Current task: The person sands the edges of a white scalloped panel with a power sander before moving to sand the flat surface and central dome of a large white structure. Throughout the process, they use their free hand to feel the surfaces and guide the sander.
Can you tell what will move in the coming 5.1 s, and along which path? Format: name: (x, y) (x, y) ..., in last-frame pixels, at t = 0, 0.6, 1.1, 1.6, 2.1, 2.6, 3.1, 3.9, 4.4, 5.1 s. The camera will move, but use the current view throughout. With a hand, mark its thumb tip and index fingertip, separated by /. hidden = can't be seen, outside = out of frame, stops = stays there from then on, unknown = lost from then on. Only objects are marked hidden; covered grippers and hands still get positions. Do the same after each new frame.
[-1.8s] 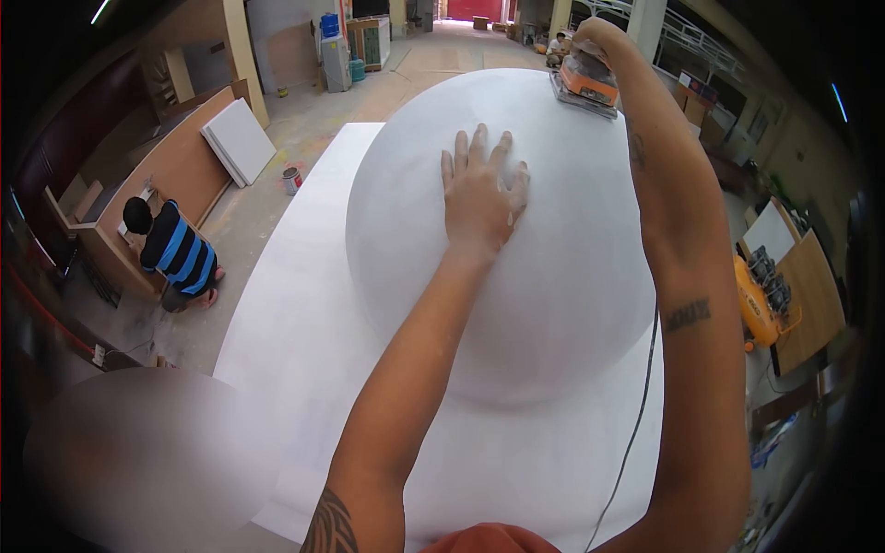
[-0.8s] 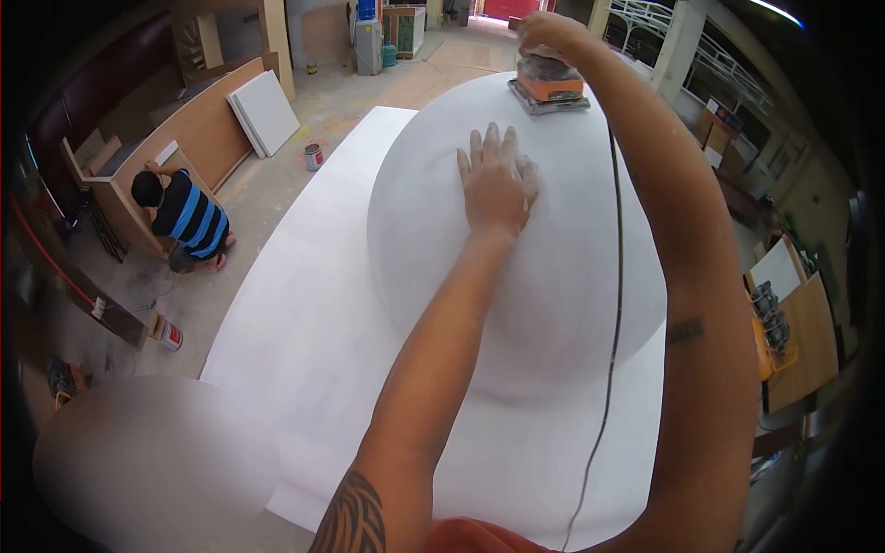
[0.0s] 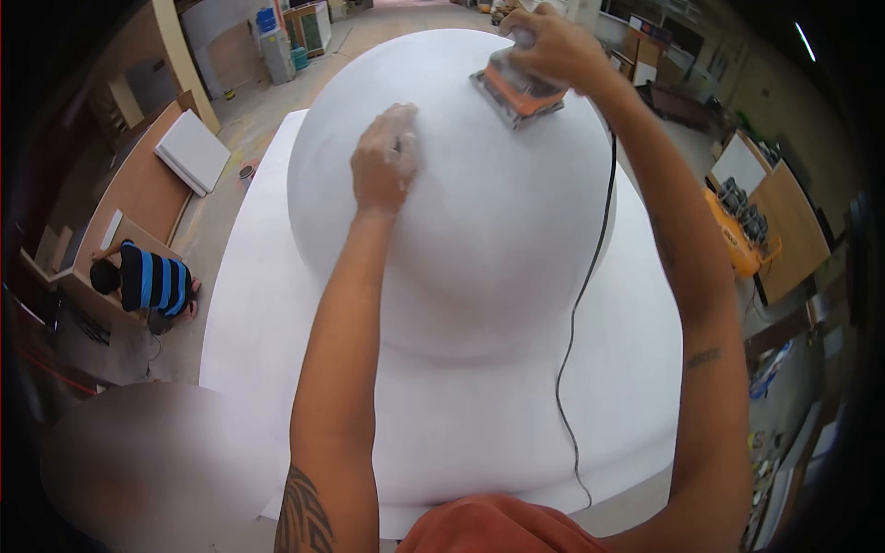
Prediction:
orange and grey corded power sander: (520, 83) (579, 184) (548, 283) (484, 306) (478, 312) (523, 313) (551, 280) (504, 347) (585, 307) (520, 349)
left hand: (409, 129)/(415, 110) (463, 195)/(477, 159) (441, 237)/(438, 201) (399, 184)/(385, 148) (437, 180)/(444, 144) (447, 207)/(473, 194) (450, 213)/(477, 201) (496, 271)/(537, 245) (500, 278)/(525, 268) (506, 260)/(539, 248)
right hand: (511, 57)/(509, 31) (595, 169)/(604, 145) (539, 295)/(547, 277) (474, 326)/(470, 314) (476, 328)/(475, 321) (539, 317)/(551, 307) (573, 275)/(589, 263) (508, 355)/(533, 353) (608, 305)/(612, 302) (537, 360)/(545, 360)

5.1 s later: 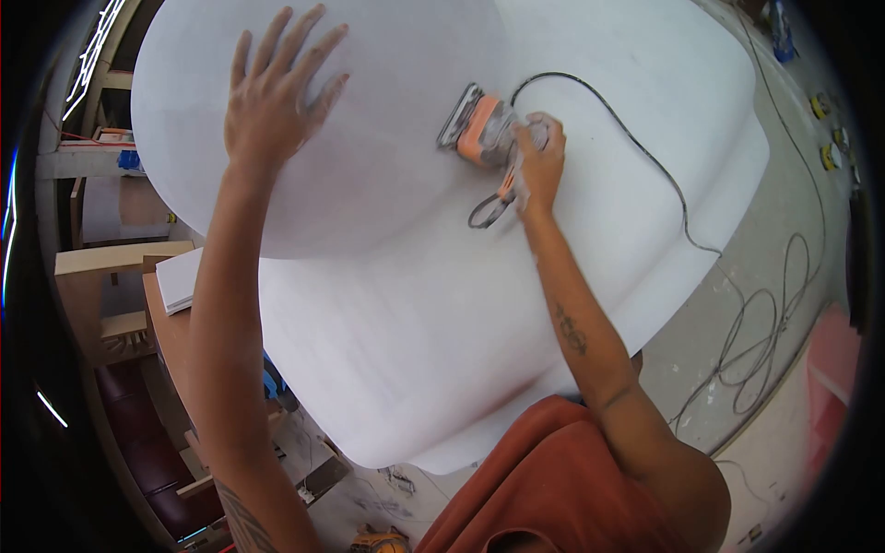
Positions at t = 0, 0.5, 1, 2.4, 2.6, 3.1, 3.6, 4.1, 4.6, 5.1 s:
orange and grey corded power sander: (487, 131) (436, 177) (515, 56) (366, 93) (342, 140) (340, 114) (367, 2) (263, 30) (177, 64) (207, 144)
left hand: (339, 73)/(346, 28) (328, 53)/(336, 9) (330, 47)/(338, 4) (285, 32)/outside (280, 23)/outside outside outside (178, 22)/(156, 14) (287, 106)/(243, 120) (241, 143)/(228, 129)
right hand: (514, 126)/(527, 119) (457, 188)/(479, 177) (542, 45)/(546, 41) (378, 119)/(373, 95) (361, 182)/(338, 185) (358, 161)/(329, 157) (385, 12)/outside (287, 40)/(259, 31) (189, 58)/(154, 69) (207, 166)/(216, 143)

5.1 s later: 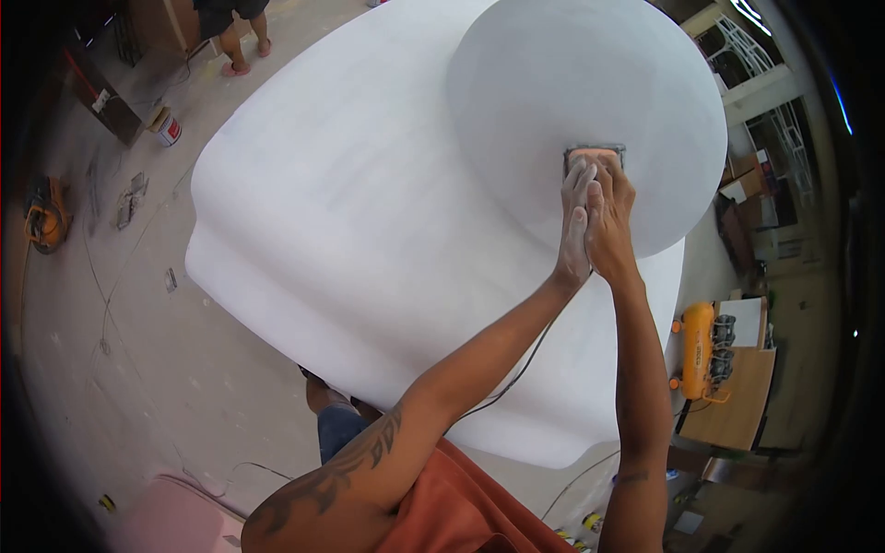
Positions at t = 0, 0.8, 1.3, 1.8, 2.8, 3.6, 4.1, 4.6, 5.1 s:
orange and grey corded power sander: (593, 165) (464, 150) (485, 189) (436, 87) (461, 163) (475, 149) (444, 61) (530, 165) (489, 97)
left hand: (592, 206)/(589, 166) (451, 148)/(428, 152) (468, 195)/(444, 198) (419, 78)/(402, 82) (457, 170)/(435, 170) (470, 153)/(441, 139) (438, 51)/(421, 47) (538, 199)/(534, 171) (486, 109)/(479, 84)
right hand: (589, 181)/(586, 159) (645, 90)/(666, 76) (636, 90)/(652, 76) (647, 92)/(660, 80) (642, 95)/(655, 81) (648, 104)/(658, 89) stops

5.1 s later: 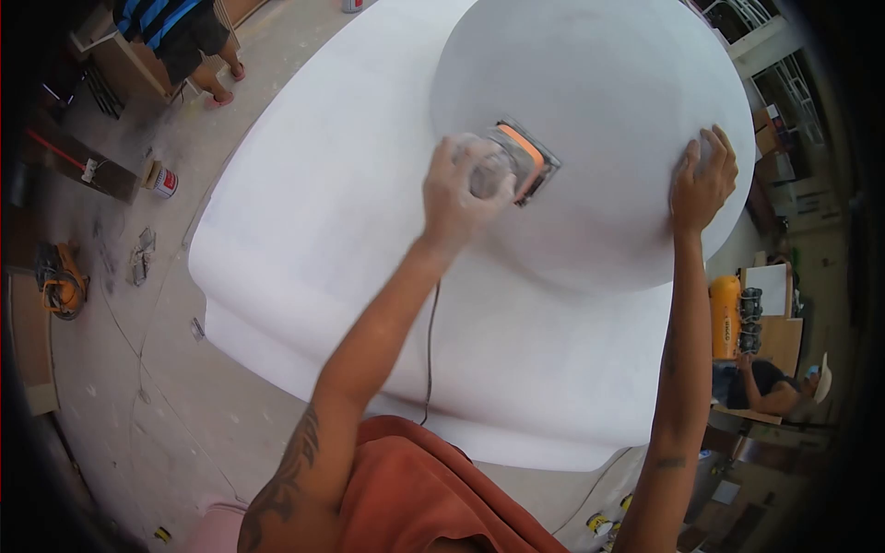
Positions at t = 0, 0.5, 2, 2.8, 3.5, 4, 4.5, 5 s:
orange and grey corded power sander: (512, 163) (488, 71) (512, 107) (592, 160) (579, 72) (643, 196) (545, 39) (671, 159)
left hand: (508, 177)/(497, 149) (483, 54)/(461, 30) (510, 99)/(486, 63) (583, 177)/(594, 150) (581, 57)/(570, 19) (653, 241)/(679, 229) (555, 12)/outside (681, 180)/(692, 153)
right hand: (696, 143)/(705, 128) (697, 142)/(705, 129) (704, 149)/(702, 136) (691, 169)/(687, 147) (704, 170)/(716, 146) (726, 192)/(733, 175) (717, 176)/(734, 163) (723, 190)/(727, 171)

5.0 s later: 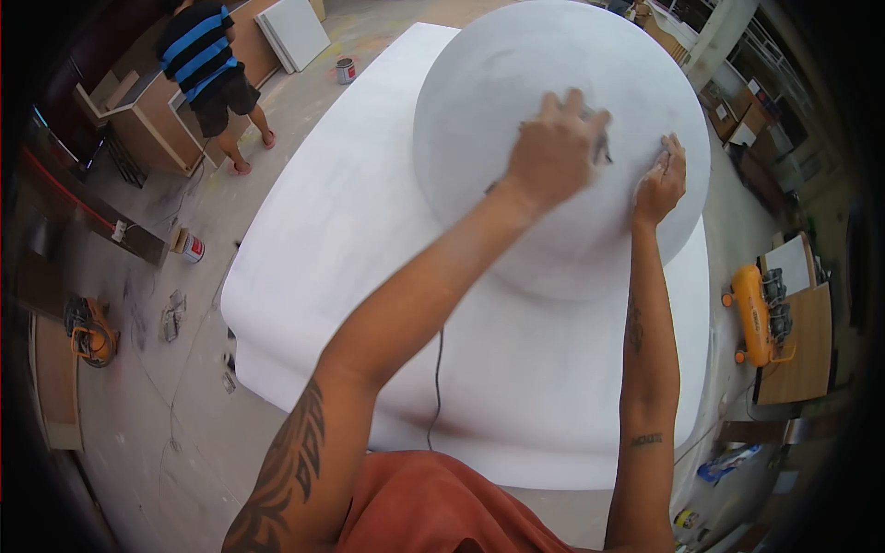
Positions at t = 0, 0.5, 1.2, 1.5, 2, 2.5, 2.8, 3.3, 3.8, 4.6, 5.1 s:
orange and grey corded power sander: (584, 134) (539, 100) (576, 95) (597, 159) (519, 78) (604, 112) (615, 189) (555, 179) (562, 170) (477, 160) (518, 224)
left hand: (598, 148)/(598, 123) (548, 79)/(534, 56) (589, 75)/(576, 50) (624, 189)/(635, 165) (524, 50)/(501, 34) (612, 93)/(602, 65) (640, 222)/(653, 206) (555, 177)/(545, 155) (560, 159)/(548, 136) (466, 144)/(444, 132) (521, 235)/(504, 221)
right hand: (666, 154)/(665, 136) (648, 160)/(659, 139) (672, 175)/(668, 156) (680, 188)/(677, 170) (649, 174)/(662, 154) (679, 195)/(676, 173) (689, 209)/(681, 183) (660, 198)/(660, 181) (664, 208)/(660, 188) (649, 200)/(655, 186) (648, 201)/(654, 187)

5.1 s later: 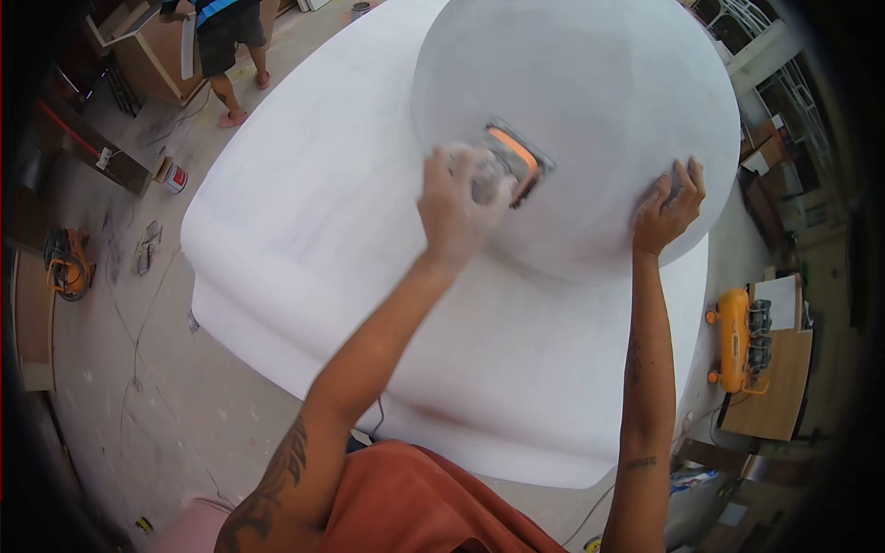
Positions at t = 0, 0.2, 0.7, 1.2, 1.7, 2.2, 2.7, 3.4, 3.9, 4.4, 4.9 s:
orange and grey corded power sander: (506, 165) (534, 215) (442, 126) (480, 190) (511, 190) (601, 44) (584, 40) (476, 78) (176, 253) (99, 227) (119, 158)
left hand: (507, 179)/(488, 157) (544, 246)/(542, 231) (434, 114)/(406, 103) (480, 203)/(444, 184) (518, 215)/(504, 190) (605, 38)/(605, 1) (595, 23)/outside (485, 54)/(465, 24) (164, 219)/(178, 213) (85, 216)/(99, 208) (107, 147)/(117, 146)
right hand: (666, 175)/(675, 160) (667, 177)/(676, 160) (675, 181)/(682, 166) (670, 178)/(679, 163) (673, 182)/(680, 165) (670, 177)/(699, 169) (441, 222)/(445, 214) (371, 489)/(368, 494) (287, 480)/(286, 485) (162, 390)/(175, 408) (97, 264)/(98, 293)

